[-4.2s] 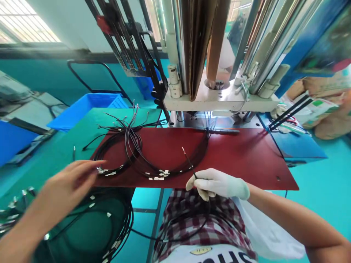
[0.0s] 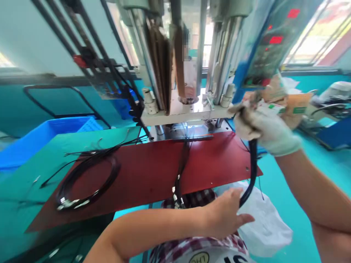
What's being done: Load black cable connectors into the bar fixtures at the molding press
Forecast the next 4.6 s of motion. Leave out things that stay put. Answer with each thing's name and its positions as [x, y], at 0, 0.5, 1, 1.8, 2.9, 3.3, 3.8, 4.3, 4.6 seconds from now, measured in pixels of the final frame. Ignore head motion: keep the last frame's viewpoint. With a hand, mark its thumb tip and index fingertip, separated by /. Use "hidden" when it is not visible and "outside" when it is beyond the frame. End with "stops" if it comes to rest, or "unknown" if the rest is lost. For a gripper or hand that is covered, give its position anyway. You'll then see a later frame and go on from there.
bundle of black cables with white labels: [206, 228] [201, 204] [200, 199] [198, 199] [189, 190] [188, 185] [188, 185] [186, 183] [184, 182]
dark metal bar fixture: [196, 138] [196, 138] [196, 138] [196, 138] [162, 155] [183, 150] [185, 146] stops
left hand: [256, 226]/[245, 197] [205, 149]/[205, 149] [209, 157]/[207, 155] [198, 164]/[198, 166] [158, 156]/[159, 161] [184, 144]/[186, 154] [186, 143]/[185, 152] [184, 145]/[184, 153] [182, 145]/[183, 154]
right hand: [244, 109]/[234, 123] [209, 161]/[204, 163] [214, 161]/[209, 162] [216, 143]/[215, 149] [186, 161]/[186, 169] [182, 159]/[186, 163] [183, 161]/[185, 164] [183, 156]/[183, 160] [184, 158]/[185, 163]

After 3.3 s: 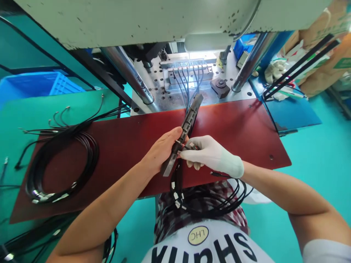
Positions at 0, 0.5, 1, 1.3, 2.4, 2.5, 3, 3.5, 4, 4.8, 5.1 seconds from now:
bundle of black cables with white labels: [192, 210] [191, 205] [188, 206] [185, 203] [191, 203] [192, 203] [188, 206] stops
left hand: [184, 128]/[187, 142] [187, 127]/[185, 139] [183, 129]/[184, 141] [181, 129]/[182, 142] [183, 133]/[181, 143] [182, 133]/[182, 143] [186, 136]/[187, 146] stops
right hand: [181, 156]/[188, 161] [182, 156]/[186, 160] [182, 151]/[183, 153] [184, 151]/[186, 158] [220, 135]/[209, 140] [218, 142]/[214, 140] [190, 153]/[197, 158] [187, 154]/[191, 158] [187, 154]/[188, 157] [199, 155]/[199, 146] [199, 155]/[202, 147]

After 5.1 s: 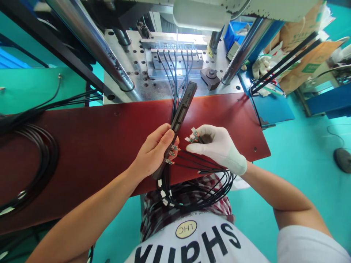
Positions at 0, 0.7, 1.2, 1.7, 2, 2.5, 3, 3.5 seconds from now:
dark metal bar fixture: [175, 128] [177, 129] [178, 126] [179, 131] stops
left hand: [176, 130]/[173, 141] [178, 132]/[174, 142] [178, 134]/[173, 143] [179, 134]/[177, 143] [179, 135]/[177, 144] [181, 136]/[179, 145] stops
right hand: [189, 150]/[192, 142] [189, 143]/[188, 153] [180, 143]/[185, 152] [205, 142]/[191, 132] [201, 146]/[202, 136] [189, 138]/[198, 149] [188, 137]/[193, 148] [198, 132]/[193, 136]

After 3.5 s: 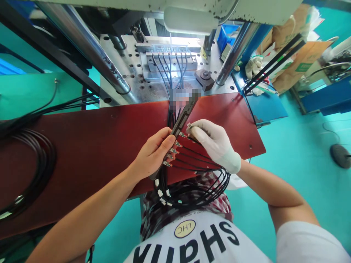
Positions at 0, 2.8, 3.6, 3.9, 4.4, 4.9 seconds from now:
dark metal bar fixture: [176, 131] [205, 117] stops
single black cable with metal connector: hidden hidden [212, 166] [206, 162] [207, 165] [213, 161]

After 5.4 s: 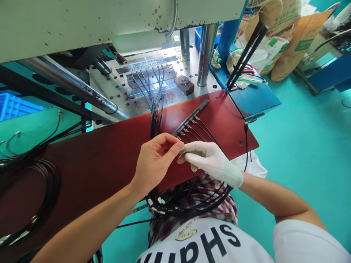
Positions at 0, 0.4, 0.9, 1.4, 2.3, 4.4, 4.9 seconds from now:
bundle of black cables with white labels: [170, 212] [171, 210] [169, 208] [169, 208] [169, 208] [153, 169] [164, 201]
dark metal bar fixture: [190, 119] [189, 118] [190, 116] [188, 114] [191, 115] [182, 127] [182, 127]
single black cable with metal connector: [191, 154] [239, 131] [207, 126] [206, 129] [204, 134] hidden hidden
left hand: [185, 144]/[182, 149] [187, 124]/[186, 114] [191, 118]/[192, 114] [187, 115]/[190, 111] [189, 119]/[190, 117] [152, 93]/[153, 99] [147, 131]/[147, 144]
right hand: [186, 157]/[179, 153] [239, 102]/[229, 109] [206, 110]/[200, 109] [200, 109]/[200, 115] [205, 95]/[205, 107] unknown

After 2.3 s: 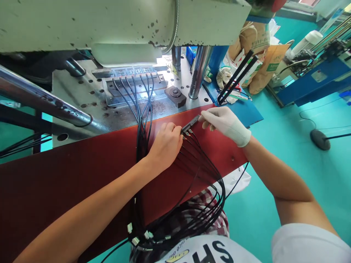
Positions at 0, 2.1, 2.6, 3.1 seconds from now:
bundle of black cables with white labels: [158, 241] [135, 193] [151, 242] [135, 251]
dark metal bar fixture: [184, 130] [174, 142] stops
dark metal bar fixture: [130, 71] hidden hidden [135, 131]
left hand: [182, 135]/[183, 132] [140, 106]/[141, 113] [138, 163]/[138, 180] outside

